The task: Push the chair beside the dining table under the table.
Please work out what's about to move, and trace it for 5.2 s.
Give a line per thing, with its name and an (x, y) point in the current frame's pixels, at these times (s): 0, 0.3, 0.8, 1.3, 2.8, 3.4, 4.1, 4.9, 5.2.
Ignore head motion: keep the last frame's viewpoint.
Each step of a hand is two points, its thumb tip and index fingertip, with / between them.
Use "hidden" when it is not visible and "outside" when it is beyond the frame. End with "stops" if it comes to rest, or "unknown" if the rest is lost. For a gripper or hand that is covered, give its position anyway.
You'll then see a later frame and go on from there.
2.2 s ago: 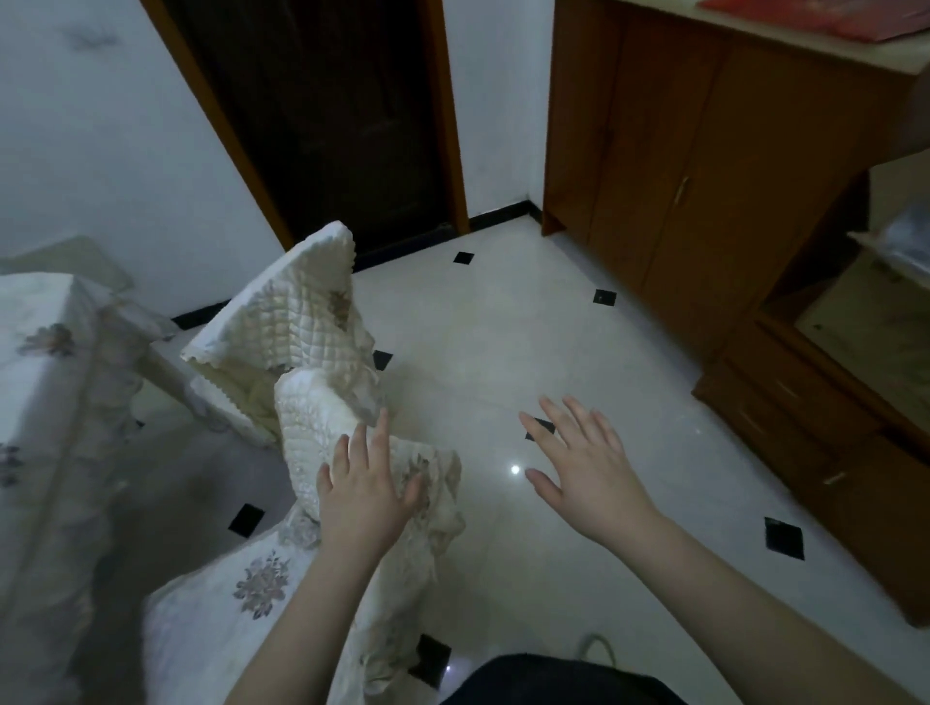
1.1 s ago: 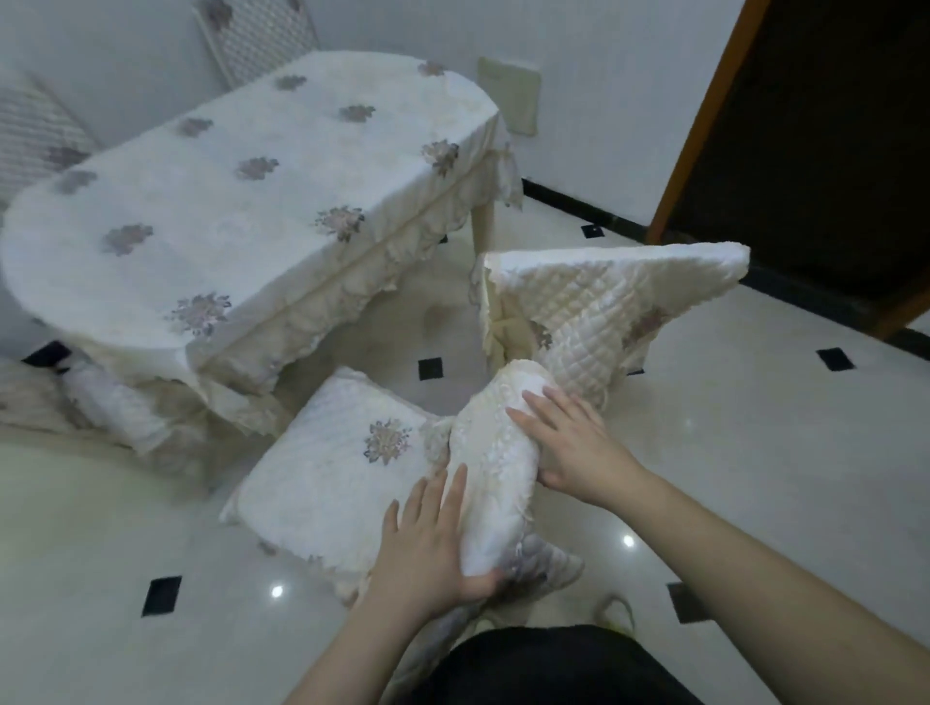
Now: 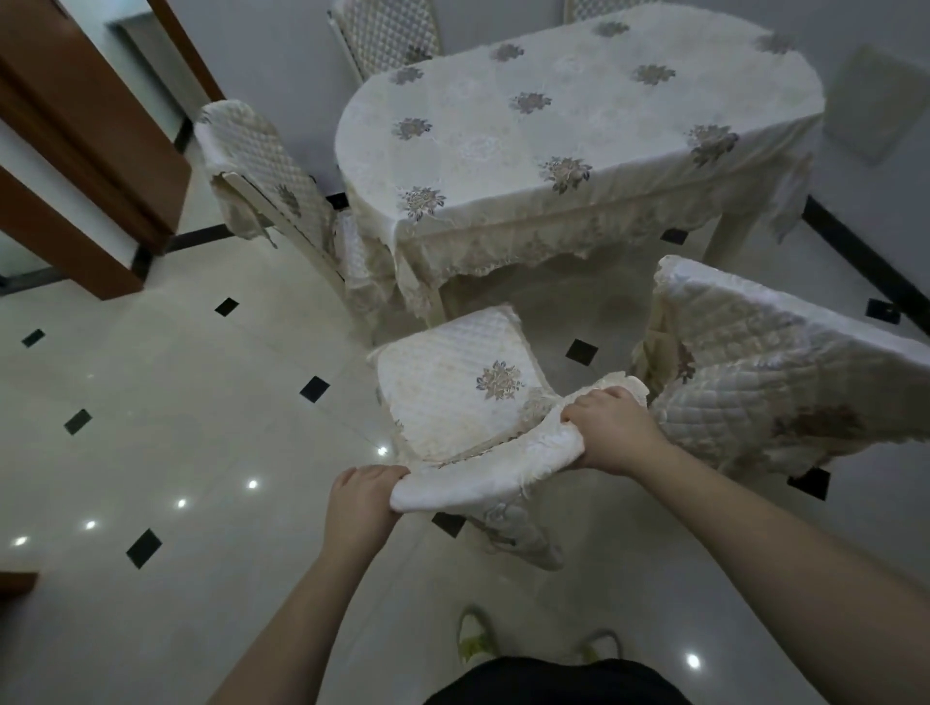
dining chair with cream quilted cover: (487, 451) (498, 458) (534, 444) (537, 398) (522, 339) (515, 322) (511, 316) (529, 311) (516, 309)
dining chair with cream quilted cover: (748, 378) (748, 378) (748, 378) (748, 378) (748, 378) (748, 378) (748, 378) (748, 378) (716, 335)
left hand: (393, 518)/(406, 498) (390, 503)/(407, 497) (441, 458)/(456, 459) (455, 408)/(461, 390) (454, 322)/(454, 308) (457, 296)/(454, 280) (453, 284)/(449, 268) (501, 280)/(500, 237) (643, 263)/(648, 219)
right hand: (550, 470)/(566, 432) (576, 497)/(589, 461) (630, 457)/(637, 430) (622, 386)/(608, 356) (577, 298)/(573, 269) (568, 283)/(566, 258) (564, 273)/(561, 247) (700, 281)/(722, 230) (809, 307)/(866, 253)

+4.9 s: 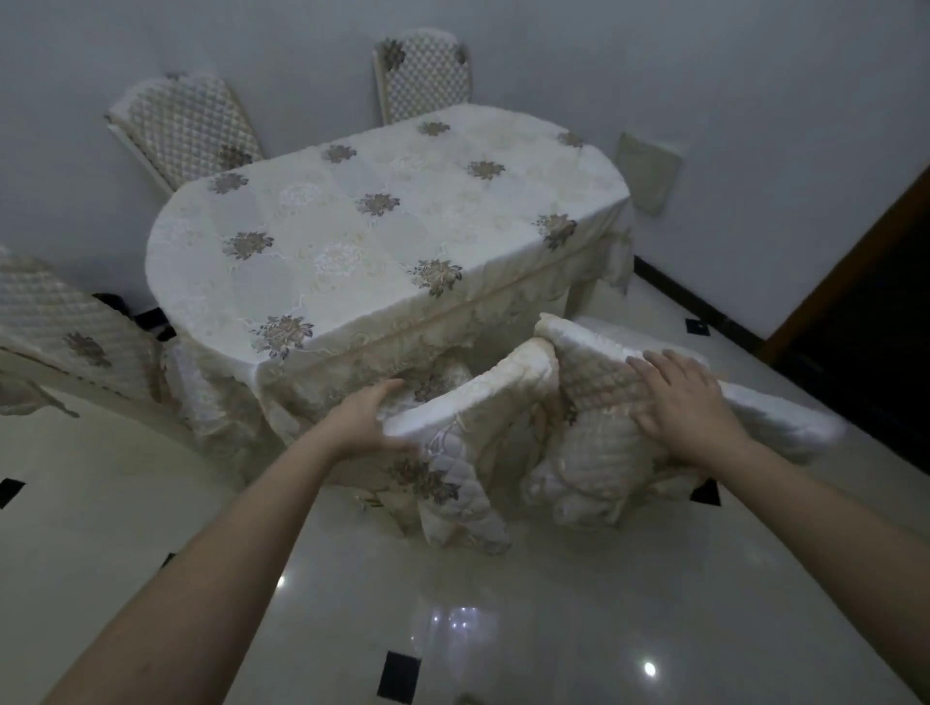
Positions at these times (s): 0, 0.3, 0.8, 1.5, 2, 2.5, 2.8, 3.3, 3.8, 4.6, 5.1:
dining chair with cream quilted cover: (625, 414) (611, 415) (598, 418) (597, 451) (608, 442) (618, 452) (612, 450) (610, 467) (613, 460) (587, 421) (593, 410)
left hand: (421, 444)/(401, 383) (570, 395)/(556, 343) (629, 385)/(628, 334) (580, 364)/(575, 357) (603, 343)/(597, 335) (637, 379)/(640, 370) (647, 399)/(651, 375) (641, 455)/(653, 440) (669, 501)/(675, 488) (710, 446)/(715, 427) (690, 391)/(692, 379)
right hand: (630, 406)/(633, 351) (726, 409)/(752, 351) (761, 412)/(770, 360) (741, 412)/(728, 401) (761, 381)/(746, 380) (829, 401)/(805, 399) (828, 418)/(794, 398) (836, 483)/(791, 452) (858, 471)/(814, 453) (811, 343)/(779, 340) (797, 318)/(765, 319)

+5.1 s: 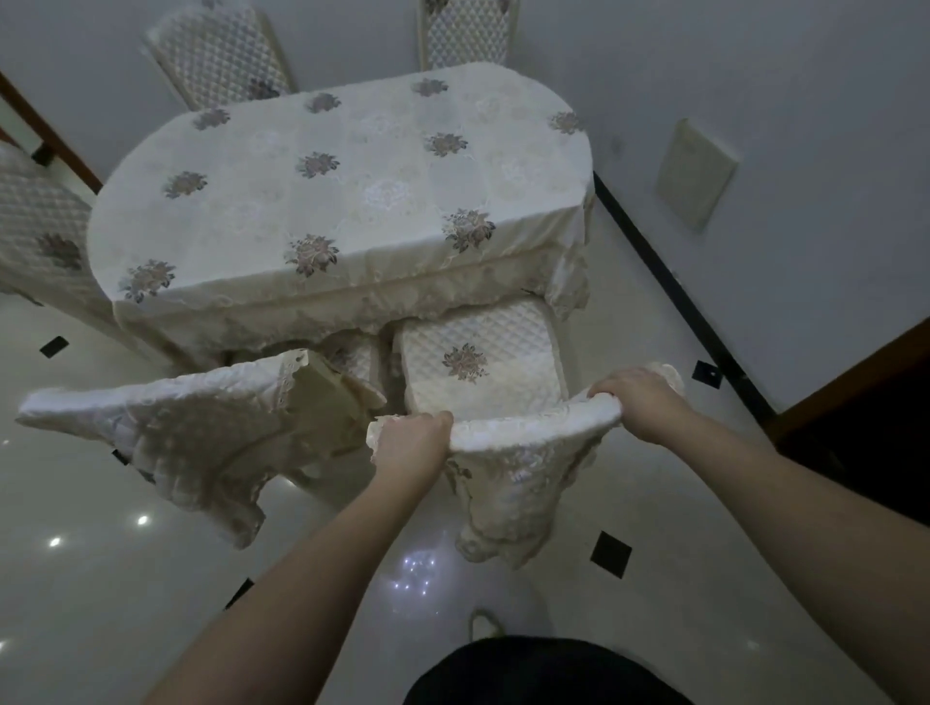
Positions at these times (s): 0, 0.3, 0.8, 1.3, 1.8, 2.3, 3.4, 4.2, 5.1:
dining chair with cream quilted cover: (501, 433) (495, 431) (480, 420) (479, 410) (468, 396) (470, 388) (477, 405) (472, 397) (452, 374)
left hand: (427, 460)/(429, 448) (431, 438)/(428, 427) (441, 394)/(431, 389) (438, 373)/(430, 361) (396, 343)/(393, 333) (387, 331)/(388, 329) (397, 360)/(405, 342) (413, 380)/(384, 324) (547, 372)/(528, 321)
right hand: (616, 415)/(583, 404) (615, 398)/(584, 391) (592, 373)/(569, 360) (591, 340)/(563, 331) (544, 322)/(520, 312) (539, 309)/(511, 299) (541, 330)/(521, 324) (552, 356)/(555, 301) (637, 369)/(633, 323)

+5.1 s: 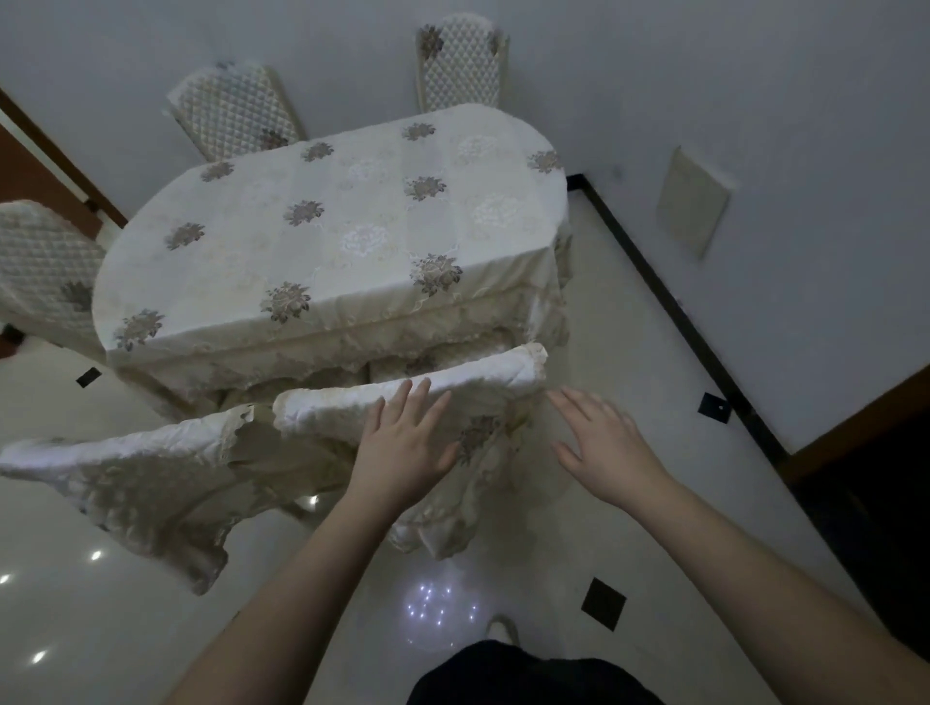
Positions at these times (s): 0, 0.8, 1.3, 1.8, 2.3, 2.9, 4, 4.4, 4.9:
left hand: (458, 440)/(444, 386) (618, 370)/(615, 338) (795, 230)/(793, 207) (727, 150)/(716, 142) (664, 50)/(655, 48) (647, 8)/(629, 10) outside outside (480, 1)/outside
right hand: (552, 437)/(552, 387) (685, 397)/(709, 372) (846, 298)/(852, 269) (796, 169)/(793, 165) (718, 64)/(721, 62) outside outside outside outside

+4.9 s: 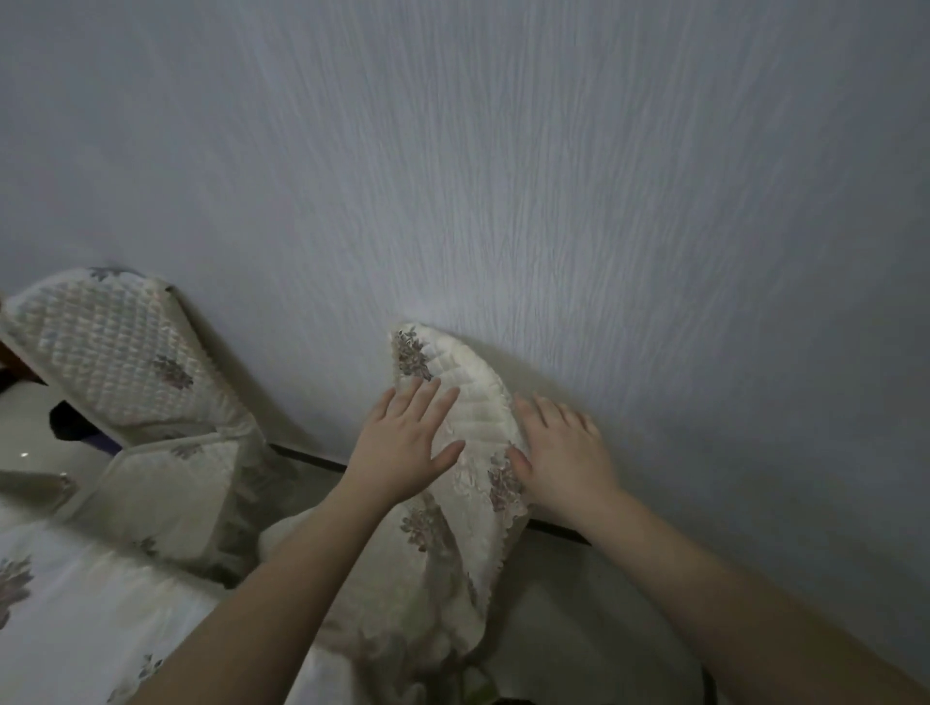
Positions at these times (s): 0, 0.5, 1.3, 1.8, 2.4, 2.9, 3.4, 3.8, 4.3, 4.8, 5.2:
dining chair with cream quilted cover: (436, 516) (425, 466) (416, 471) (343, 467) (292, 480) (277, 464) (273, 462) (278, 466) (283, 470) (277, 466) (279, 442)
left hand: (461, 441)/(449, 388) (461, 379)/(458, 339) (447, 374)/(432, 347) (350, 371)/(329, 352) (273, 386)/(241, 380) (257, 379)/(225, 367) (255, 379)/(232, 355) (288, 373)/(265, 359) (287, 415)/(264, 384) (303, 423)/(285, 410) (339, 388)/(312, 405)
right hand: (507, 443)/(519, 390) (468, 442)/(509, 390) (462, 439)/(486, 386) (388, 428)/(394, 371) (320, 423)/(313, 377) (301, 416)/(290, 369) (294, 411)/(280, 365) (311, 416)/(293, 370) (313, 419)/(306, 374) (306, 380)/(313, 371) (268, 359)/(266, 342)

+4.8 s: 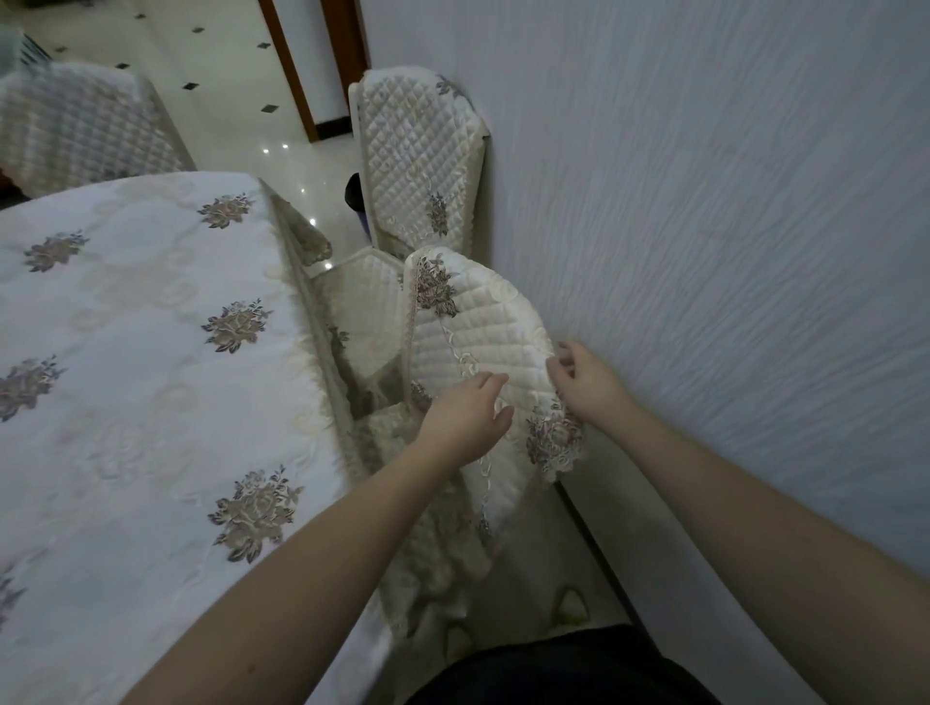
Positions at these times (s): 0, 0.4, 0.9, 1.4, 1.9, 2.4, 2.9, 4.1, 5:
left hand: (510, 402)/(503, 368) (571, 396)/(531, 384) (570, 418)/(513, 383) (570, 425)/(516, 392) (573, 421)/(520, 385) (576, 426)/(522, 385) (577, 434)/(519, 391) (442, 555)/(383, 517) outside
right hand: (545, 357)/(557, 343) (526, 303)/(536, 276) (495, 318)/(497, 263) (501, 321)/(501, 268) (503, 317)/(504, 265) (506, 314)/(508, 265) (504, 320)/(507, 268) (517, 428)/(503, 382) outside

